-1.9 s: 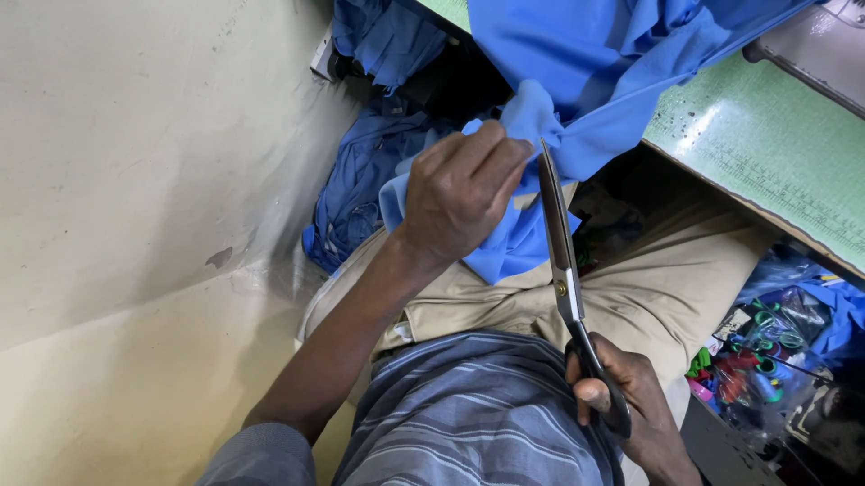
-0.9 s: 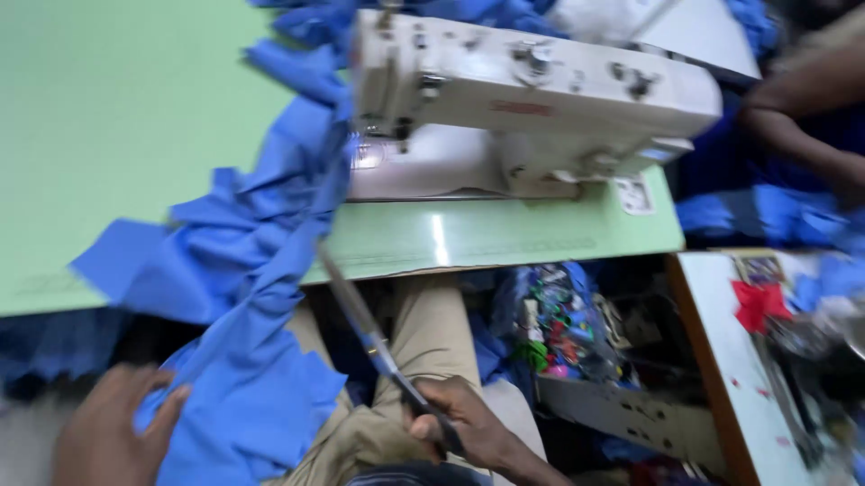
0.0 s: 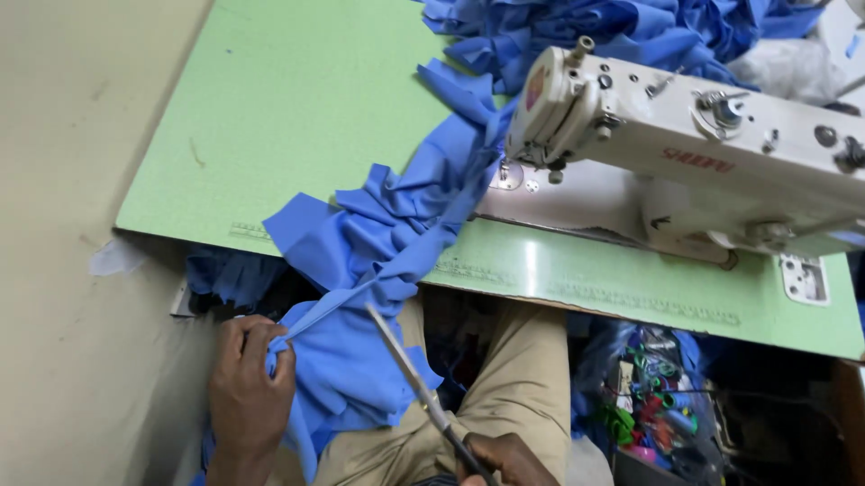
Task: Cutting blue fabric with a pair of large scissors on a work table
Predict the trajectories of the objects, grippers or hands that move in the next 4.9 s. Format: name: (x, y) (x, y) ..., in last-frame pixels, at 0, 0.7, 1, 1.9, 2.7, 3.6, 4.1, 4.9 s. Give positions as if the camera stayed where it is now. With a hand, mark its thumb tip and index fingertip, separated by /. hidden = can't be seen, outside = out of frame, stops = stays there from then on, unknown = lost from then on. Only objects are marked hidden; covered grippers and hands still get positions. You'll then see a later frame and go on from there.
large black-handled scissors: (427, 400) (375, 415) (392, 400) (450, 389) (414, 424) (430, 414) (458, 405) (390, 425)
blue fabric garment: (365, 263) (331, 278) (316, 282) (360, 280) (347, 283) (343, 286) (360, 275) (364, 303)
left hand: (273, 344)/(281, 335) (255, 359)/(262, 358) (250, 349)/(257, 361) (351, 330)/(333, 329) (332, 322)/(319, 329) (321, 319)/(321, 333) (362, 306)/(353, 304) (272, 362)/(275, 354)
right hand: (450, 466)/outside outside (430, 485)/(442, 468) (478, 459)/(480, 470) outside outside (483, 485)/outside outside

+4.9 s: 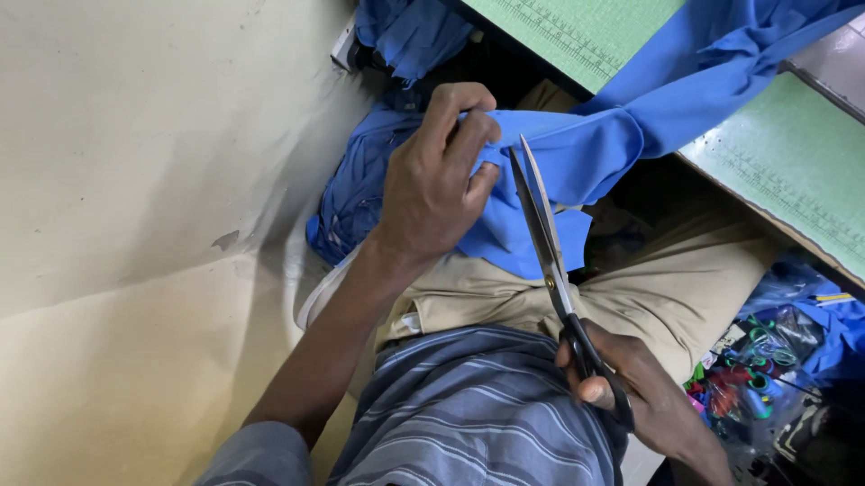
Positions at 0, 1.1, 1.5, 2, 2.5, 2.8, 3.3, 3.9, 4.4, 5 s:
large black-handled scissors: (557, 283) (616, 283) (631, 289) (583, 292) (582, 285) (586, 286) (615, 306) (600, 303) (539, 271) (576, 263)
blue fabric garment: (629, 128) (619, 130) (652, 111) (629, 108) (623, 101) (626, 103) (634, 102) (634, 113) (593, 99) (579, 95)
left hand: (467, 153)/(485, 144) (524, 160)/(521, 122) (592, 126)/(596, 121) (549, 143)/(551, 137) (563, 135)/(553, 157) (569, 140)/(555, 160) (580, 125)/(582, 114) (500, 157)/(491, 164) (435, 137)/(453, 142) (434, 126)/(448, 144)
right hand: (591, 384)/(563, 372) (620, 369)/(621, 370) (634, 376)/(611, 377) (627, 391)/(573, 384) (591, 383)/(575, 378) (590, 377)/(590, 392) (627, 395)/(603, 402) (612, 402)/(596, 399) (567, 372)/(554, 357) (585, 350)/(609, 343)

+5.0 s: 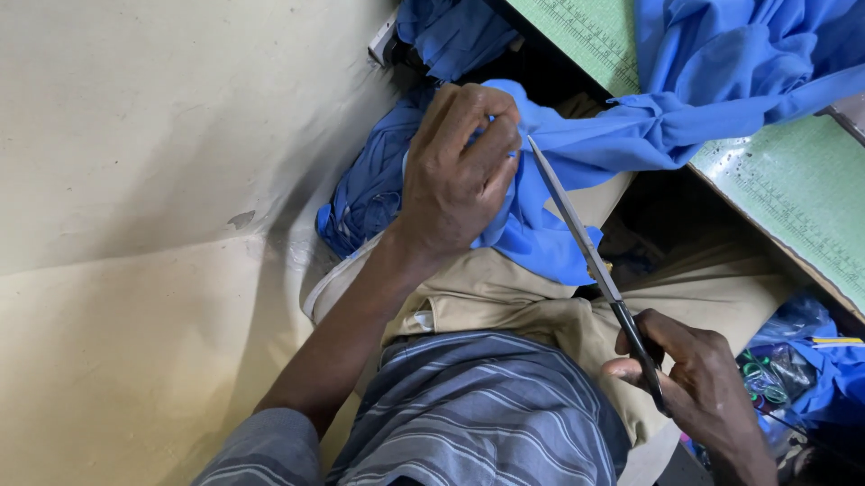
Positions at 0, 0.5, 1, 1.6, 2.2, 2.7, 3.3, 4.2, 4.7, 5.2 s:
large black-handled scissors: (603, 279) (655, 294) (633, 309) (628, 303) (650, 318) (686, 337) (548, 294) (580, 286) (611, 303) (602, 304)
blue fabric garment: (649, 115) (694, 121) (709, 109) (717, 98) (724, 102) (706, 138) (633, 130) (625, 125) (660, 127) (644, 120)
left hand: (492, 129)/(508, 148) (600, 177)/(578, 165) (625, 158)/(628, 151) (634, 140)/(617, 164) (661, 148)/(668, 120) (598, 169)/(579, 164) (468, 158)/(474, 152) (472, 149)/(479, 157) (524, 177)/(533, 172) (543, 146)/(546, 148)
right hand: (606, 367)/(628, 363) (653, 383)/(633, 385) (671, 409)/(607, 400) (634, 399)/(613, 395) (664, 412)/(623, 412) (686, 437)/(637, 419) (571, 388)/(554, 381) (595, 375)/(607, 373) (612, 383)/(604, 394) (610, 381)/(590, 390)

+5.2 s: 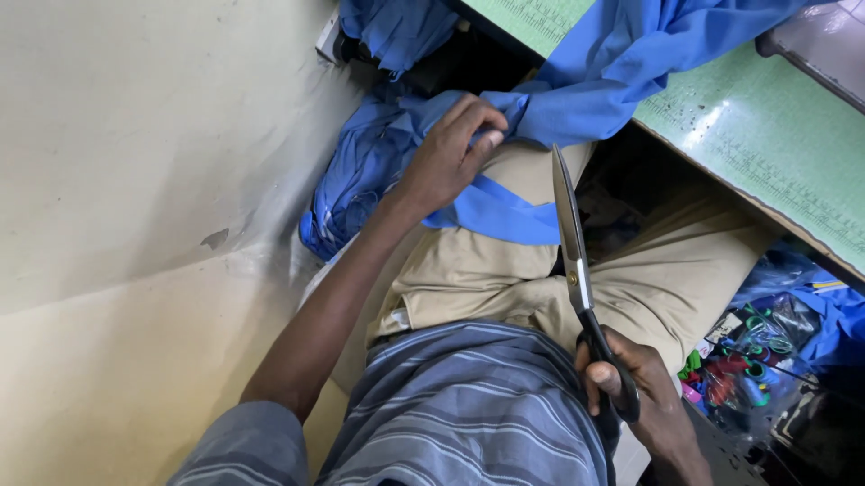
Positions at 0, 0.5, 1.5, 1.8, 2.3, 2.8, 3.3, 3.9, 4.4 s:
large black-handled scissors: (577, 281) (578, 279) (542, 274) (548, 274) (556, 276) (592, 289) (539, 283) (553, 262) (564, 268)
blue fabric garment: (595, 88) (608, 79) (590, 84) (587, 81) (590, 86) (603, 75) (591, 87) (559, 79) (558, 83)
left hand: (497, 128)/(502, 129) (493, 139)/(496, 145) (491, 136)/(494, 138) (499, 129)/(497, 148) (499, 128)/(490, 141) (541, 147)/(538, 142) (449, 145)/(464, 137) (450, 120)/(454, 136) (440, 108)/(446, 123)
right hand: (590, 359)/(575, 369) (585, 361)/(574, 372) (573, 359)/(542, 364) (565, 364)/(547, 363) (559, 360)/(568, 376) (604, 382)/(580, 381) (560, 371)/(552, 378) (569, 370)/(570, 348) (578, 360)/(591, 359)

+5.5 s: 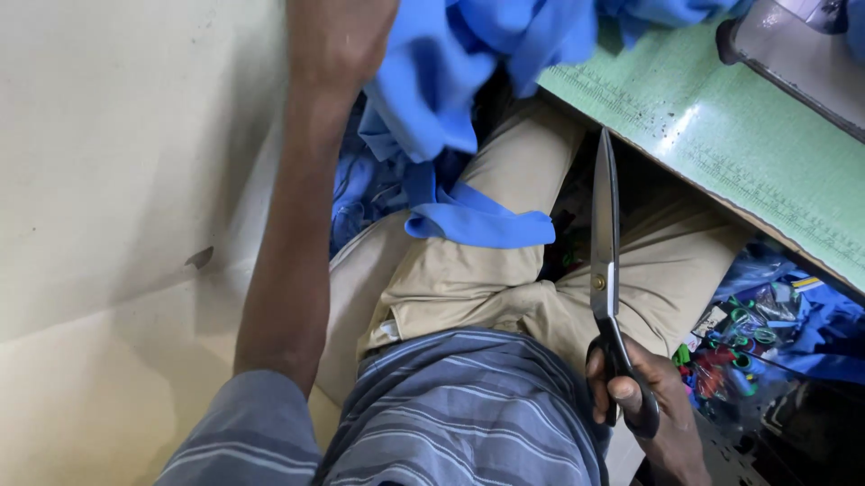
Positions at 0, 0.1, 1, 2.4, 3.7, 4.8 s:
large black-handled scissors: (603, 283) (595, 286) (532, 284) (559, 248) (609, 269) (773, 241)
blue fabric garment: hidden hidden (522, 82) (556, 67) (577, 79) (628, 10)
right hand: (615, 374)/(588, 373) (608, 380)/(581, 381) (544, 385)/(538, 374) (581, 351)/(571, 335) (624, 357)/(608, 361) (779, 314)/(713, 318)

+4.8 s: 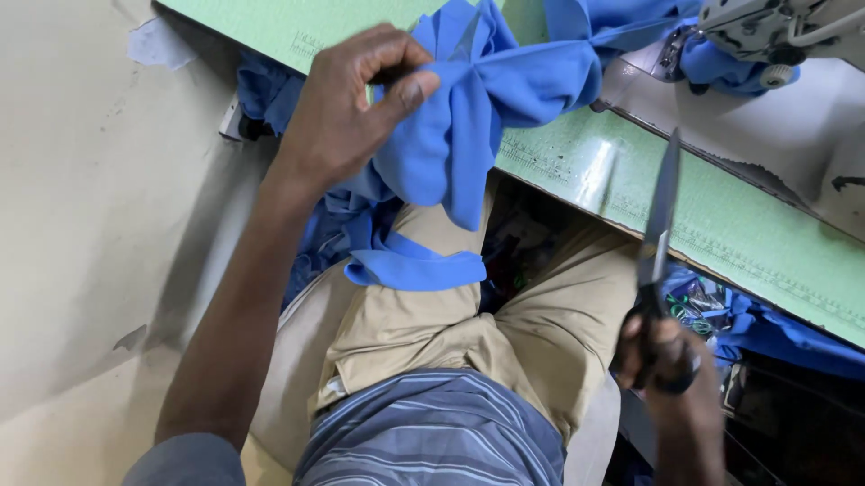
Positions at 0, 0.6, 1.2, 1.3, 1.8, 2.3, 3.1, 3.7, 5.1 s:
large black-handled scissors: (653, 259) (724, 124) (518, 310) (462, 327) (402, 328) (436, 316) (441, 316) (463, 295) (504, 308)
blue fabric garment: (480, 94) (447, 83) (475, 127) (462, 134) (398, 148) (396, 151) (429, 139) (396, 144) (465, 127)
left hand: (435, 76)/(425, 94) (382, 64)/(389, 68) (357, 211)/(355, 196) (345, 221)/(343, 209) (295, 211)/(303, 240) (309, 216)/(306, 240) (347, 207)/(335, 201) (316, 202)/(318, 222) (443, 185)/(435, 178)
right hand: (665, 325)/(622, 332) (718, 181)/(716, 215) (544, 393)/(519, 390) (499, 413)/(482, 413) (438, 414)/(433, 415) (454, 403)/(479, 405) (474, 398)/(467, 397) (481, 386)/(492, 361) (522, 395)/(508, 396)

